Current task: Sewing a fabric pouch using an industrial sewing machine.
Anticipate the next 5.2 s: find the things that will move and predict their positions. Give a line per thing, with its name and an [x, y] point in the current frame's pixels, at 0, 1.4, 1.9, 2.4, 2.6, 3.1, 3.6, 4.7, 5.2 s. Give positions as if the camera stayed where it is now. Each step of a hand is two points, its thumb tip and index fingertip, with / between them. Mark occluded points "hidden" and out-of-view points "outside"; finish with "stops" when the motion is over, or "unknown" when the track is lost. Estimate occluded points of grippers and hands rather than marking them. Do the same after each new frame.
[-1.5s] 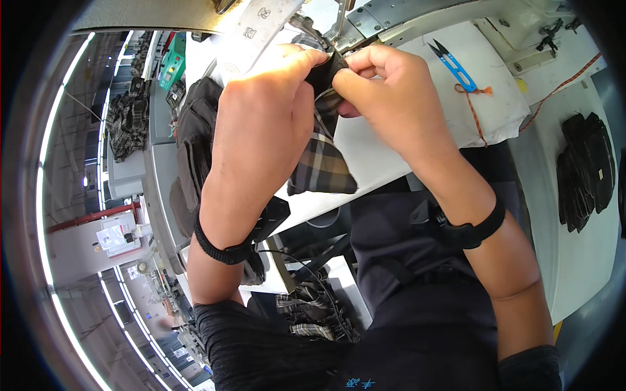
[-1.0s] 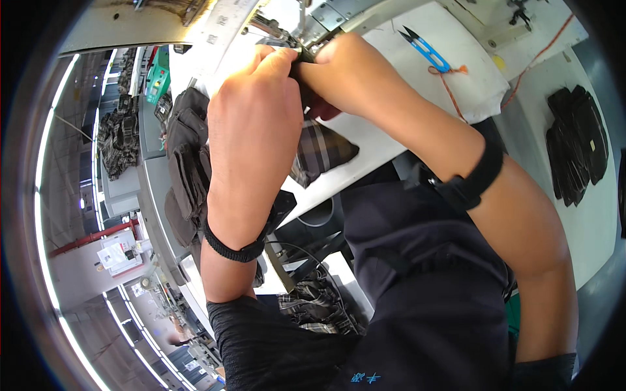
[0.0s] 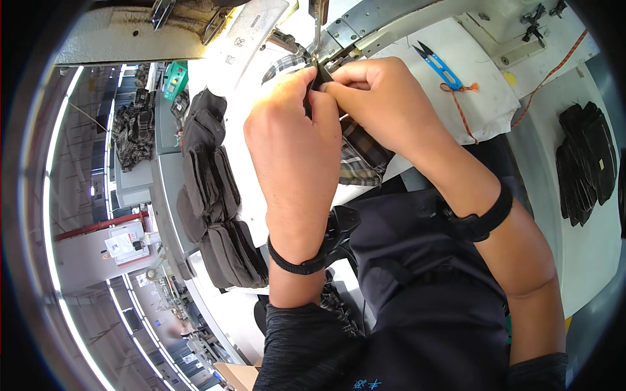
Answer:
plaid pouch with black lining: [350, 142] [313, 134] [317, 135] [320, 137] [316, 131] [303, 117] [296, 95] [285, 136] [287, 142]
blue thread snips: [439, 66] [439, 66] [439, 66] [439, 66] [439, 66] [439, 66] [439, 66] [371, 109] [356, 100]
left hand: [315, 91]/[310, 76] [307, 176]/[293, 150] [306, 182]/[299, 154] [305, 188]/[297, 158] [298, 176]/[292, 149] [275, 145]/[277, 121] [263, 110]/[267, 90] [278, 178]/[259, 161] [274, 180]/[260, 162]
right hand: [331, 90]/[344, 102] [354, 123]/[354, 123] [356, 129]/[359, 137] [360, 136]/[370, 156] [352, 119]/[359, 140] [333, 88]/[328, 100] [385, 73]/[386, 80] [351, 121]/[362, 116] [340, 106]/[348, 107]

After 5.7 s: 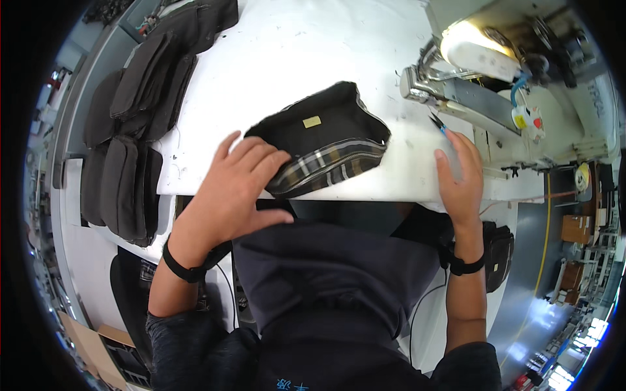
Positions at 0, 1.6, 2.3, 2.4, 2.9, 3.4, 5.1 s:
plaid pouch with black lining: [321, 139] [330, 165] [332, 166] [332, 166] [333, 161] stops
plaid panel with label and dark backing: [125, 188] [125, 188] [125, 188] [125, 188] [125, 188] [125, 188] [321, 247]
left hand: [278, 208]/[286, 150] [246, 201]/[250, 189] [249, 200]/[253, 190] [249, 200]/[253, 191] [205, 198]/[205, 186] [122, 197]/[112, 185] [319, 213]/[324, 202]
right hand: [439, 154]/[450, 132] [405, 213]/[402, 202] [404, 217]/[402, 207] [404, 218]/[403, 207] [429, 224]/[429, 209] [425, 245]/[423, 232] [359, 222]/[362, 227]

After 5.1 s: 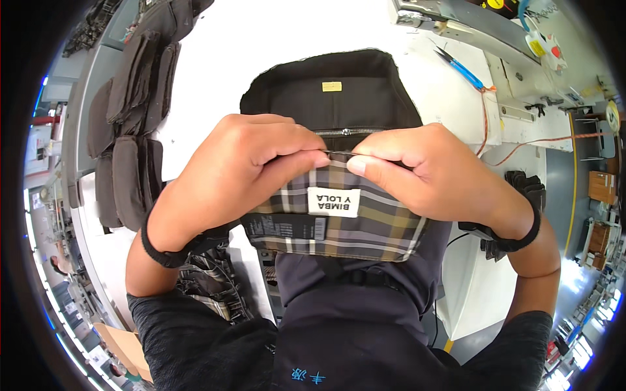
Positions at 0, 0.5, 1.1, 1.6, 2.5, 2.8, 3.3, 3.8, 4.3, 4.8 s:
plaid pouch with black lining: [328, 106] [323, 66] [328, 75] [325, 77] [233, 133] outside [338, 109] [356, 84] [359, 41] [380, 75]
plaid panel with label and dark backing: [333, 207] [336, 134] [334, 144] [332, 144] [317, 149] [320, 103] [309, 65] [320, 29] outside [325, 3]
left hand: [312, 164]/[316, 150] [294, 83]/[296, 79] [298, 87]/[288, 86] [299, 89]/[286, 87] [303, 77]/[310, 71] [347, 0]/outside outside [363, 53]/[368, 11] outside [365, 51]/[405, 37]
right hand: [359, 168]/[366, 175] [349, 79]/[350, 76] [358, 89]/[369, 89] [350, 87]/[368, 88] [364, 95]/[375, 109] [395, 45]/[388, 61] [398, 30]/[382, 35] [395, 19]/[385, 40] [378, 6]/[394, 17] [412, 73]/[424, 45]

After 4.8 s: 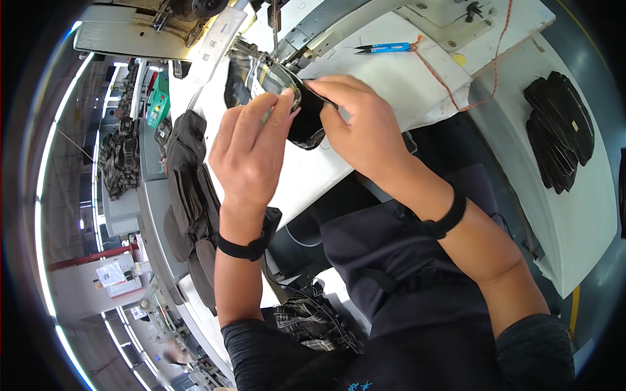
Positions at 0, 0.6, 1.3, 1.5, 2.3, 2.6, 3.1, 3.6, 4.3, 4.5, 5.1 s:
plaid pouch with black lining: [307, 122] [306, 141] [284, 117] [284, 115] [283, 119] [286, 122] [279, 101] [284, 109] [293, 104] [297, 102] [302, 104]
plaid panel with label and dark backing: [262, 86] [265, 97] [262, 77] [265, 75] [254, 101] [256, 101] [251, 71] [251, 69] [240, 90] [228, 102] [243, 103]
left hand: [284, 117]/[287, 94] [294, 127]/[293, 104] [275, 100]/[273, 76] [275, 107]/[275, 82] [263, 31]/[278, 32] [249, 29]/[250, 43] [251, 88]/[253, 75] [254, 98]/[268, 77] [269, 87]/[269, 75] [281, 81]/[279, 72] [290, 108]/[284, 80]
right hand: [325, 103]/[312, 77] [319, 127]/[302, 107] [297, 99]/[289, 85] [290, 90]/[285, 80] [293, 98]/[287, 86] [289, 95]/[284, 84] [295, 101]/[286, 85] [311, 114]/[291, 89] [308, 104]/[291, 79] [311, 100]/[292, 78] [309, 96]/[290, 81]

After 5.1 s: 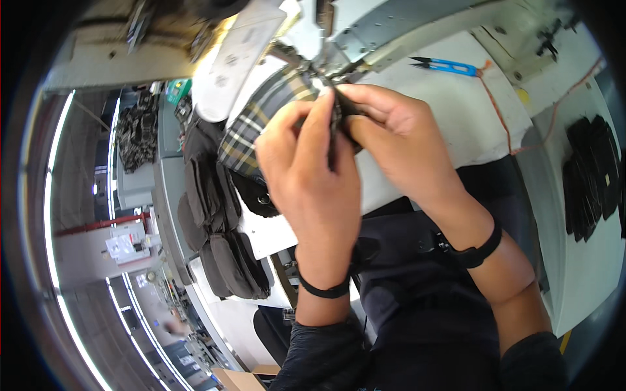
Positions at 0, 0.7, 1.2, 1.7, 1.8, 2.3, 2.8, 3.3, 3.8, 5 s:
plaid pouch with black lining: [344, 127] [334, 171] [337, 174] [244, 223] [236, 227] [222, 219] [208, 208] [302, 122] [289, 168] [363, 178]
plaid panel with label and dark backing: [269, 117] [291, 107] [284, 113] [260, 136] [258, 136] [237, 135] [216, 136] [194, 153] [264, 81] [258, 108]
left hand: [329, 129]/[325, 95] [321, 124]/[317, 108] [331, 135]/[327, 118] [337, 147]/[339, 131] [338, 152]/[339, 133] [323, 117]/[325, 105] [308, 107]/[307, 102] [276, 83]/[276, 69] [276, 112]/[306, 90] [318, 105]/[315, 95]
right hand: [353, 117]/[330, 92] [355, 142]/[348, 111] [358, 143]/[348, 113] [359, 148]/[346, 119] [362, 147]/[347, 116] [349, 121]/[336, 98] [327, 93]/[324, 93] [318, 120]/[329, 96] [337, 121]/[323, 90] [336, 99]/[327, 91]

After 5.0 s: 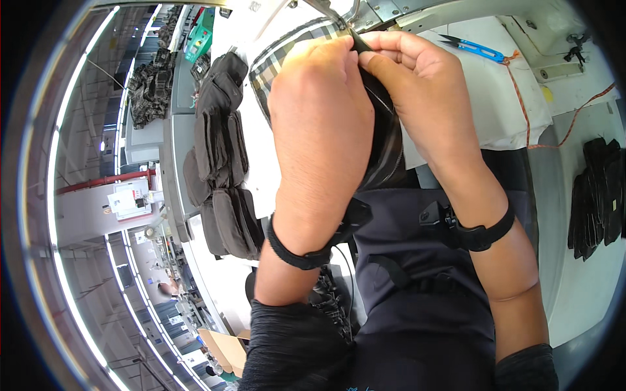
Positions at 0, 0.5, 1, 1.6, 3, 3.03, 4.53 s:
plaid pouch with black lining: [383, 137] [404, 119] [410, 158] [393, 107] [291, 58] [290, 59] [342, 89]
plaid panel with label and dark backing: [289, 54] [322, 85] [313, 96] [300, 73] [299, 15] [298, 15] [315, 29]
left hand: [350, 56]/[347, 48] [385, 130]/[389, 100] [392, 150]/[391, 122] [379, 117]/[373, 88] [383, 75]/[367, 57] [382, 74]/[365, 56] [334, 64]/[345, 46]
right hand: [367, 56]/[358, 49] [401, 127]/[394, 96] [409, 144]/[390, 116] [393, 105]/[370, 82] [381, 42]/[386, 43] [382, 42]/[386, 41] [358, 74]/[357, 52]

